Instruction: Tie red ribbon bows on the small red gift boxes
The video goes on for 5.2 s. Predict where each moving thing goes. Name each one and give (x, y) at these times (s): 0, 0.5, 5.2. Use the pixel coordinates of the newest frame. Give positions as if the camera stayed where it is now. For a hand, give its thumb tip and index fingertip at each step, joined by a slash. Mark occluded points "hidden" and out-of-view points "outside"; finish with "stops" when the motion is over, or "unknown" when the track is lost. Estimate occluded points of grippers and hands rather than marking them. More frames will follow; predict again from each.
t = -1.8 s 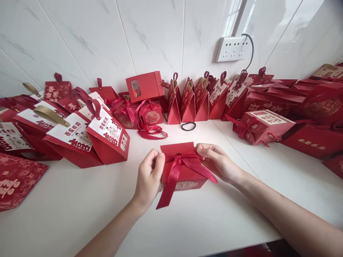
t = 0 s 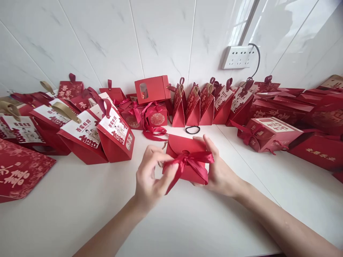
left hand: (174, 161)/(174, 165) (186, 185)/(191, 185) (162, 173)/(167, 170)

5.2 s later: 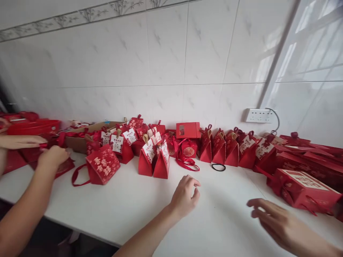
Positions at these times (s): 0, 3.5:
left hand: (196, 191)/(200, 190) (221, 166)/(205, 153)

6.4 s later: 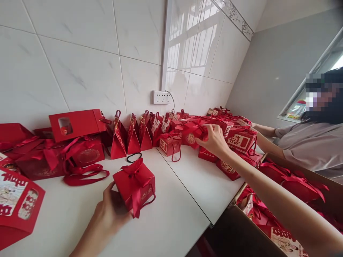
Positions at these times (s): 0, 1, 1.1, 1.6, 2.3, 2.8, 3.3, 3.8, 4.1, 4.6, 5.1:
red gift box with round gold emblem and red cord handles: hidden (137, 185) (136, 189) (138, 196) (138, 190) (136, 201) (131, 194) (129, 190) (127, 192) (128, 199) (120, 210)
dark red gift box with bow and red cord: (195, 135) (191, 142) (188, 143) stops
right hand: (197, 139)/(202, 126) (188, 145)/(193, 138) (188, 146)/(191, 139) unknown

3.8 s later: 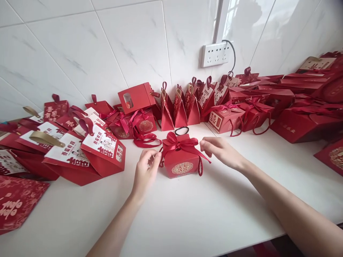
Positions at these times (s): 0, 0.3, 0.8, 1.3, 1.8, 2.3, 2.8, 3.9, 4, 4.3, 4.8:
red gift box with round gold emblem and red cord handles: (181, 158) (180, 159) (181, 166) (178, 174) (175, 191) (174, 199) (180, 165) (185, 172) (184, 172) (184, 174) (183, 175)
left hand: (159, 153)/(159, 157) (163, 156)/(158, 168) (147, 155)/(142, 163) (90, 137)/(92, 149) (121, 67)/(144, 70) (88, 84)/(109, 95) (175, 159)/(169, 152) (177, 157)/(177, 162) (176, 155)/(177, 159) (175, 155)/(176, 157) (167, 154)/(173, 152)
right hand: (197, 141)/(204, 153) (193, 152)/(204, 161) (208, 138)/(218, 146) (258, 112)/(270, 125) (176, 67)/(158, 85) (239, 68)/(226, 102) (185, 154)/(185, 152) (188, 154)/(186, 158) (186, 156)/(183, 157) (182, 154)/(184, 159) (182, 160)/(182, 161)

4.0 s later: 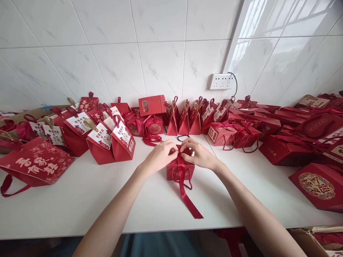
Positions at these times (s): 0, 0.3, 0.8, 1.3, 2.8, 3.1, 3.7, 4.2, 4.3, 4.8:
red gift box with round gold emblem and red cord handles: (180, 166) (179, 168) (179, 169) (177, 170) (168, 169) (165, 164) (162, 162) (163, 156) (162, 155) (158, 151)
left hand: (176, 152)/(176, 156) (175, 153)/(176, 155) (170, 151)/(174, 151) (172, 154)/(176, 153) (159, 110)/(164, 119) (151, 103)/(160, 107) (150, 101)/(157, 110) (156, 102)/(158, 110) (157, 102)/(159, 111) (161, 102)/(168, 112)
right hand: (184, 155)/(181, 155) (180, 153)/(182, 156) (180, 156)/(180, 158) (180, 159)/(180, 161) (171, 150)/(178, 149) (181, 164)/(185, 169) (168, 115)/(173, 126) (173, 105)/(176, 111) (171, 106)/(174, 112) (167, 108)/(170, 116)

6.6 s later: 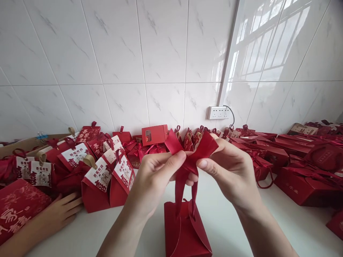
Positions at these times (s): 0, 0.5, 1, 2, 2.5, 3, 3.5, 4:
left hand: (186, 151)/(198, 159) (174, 146)/(183, 147) (177, 151)/(185, 153) (173, 147)/(181, 151) (176, 155)/(183, 161) (145, 177)/(143, 182) (131, 206)/(129, 209) (126, 216)/(123, 205)
right hand: (196, 163)/(200, 164) (190, 178)/(186, 182) (180, 178)/(182, 169) (188, 156)/(189, 154) (205, 150)/(207, 144) (230, 170)/(231, 167) (260, 194)/(263, 189) (256, 211)/(254, 200)

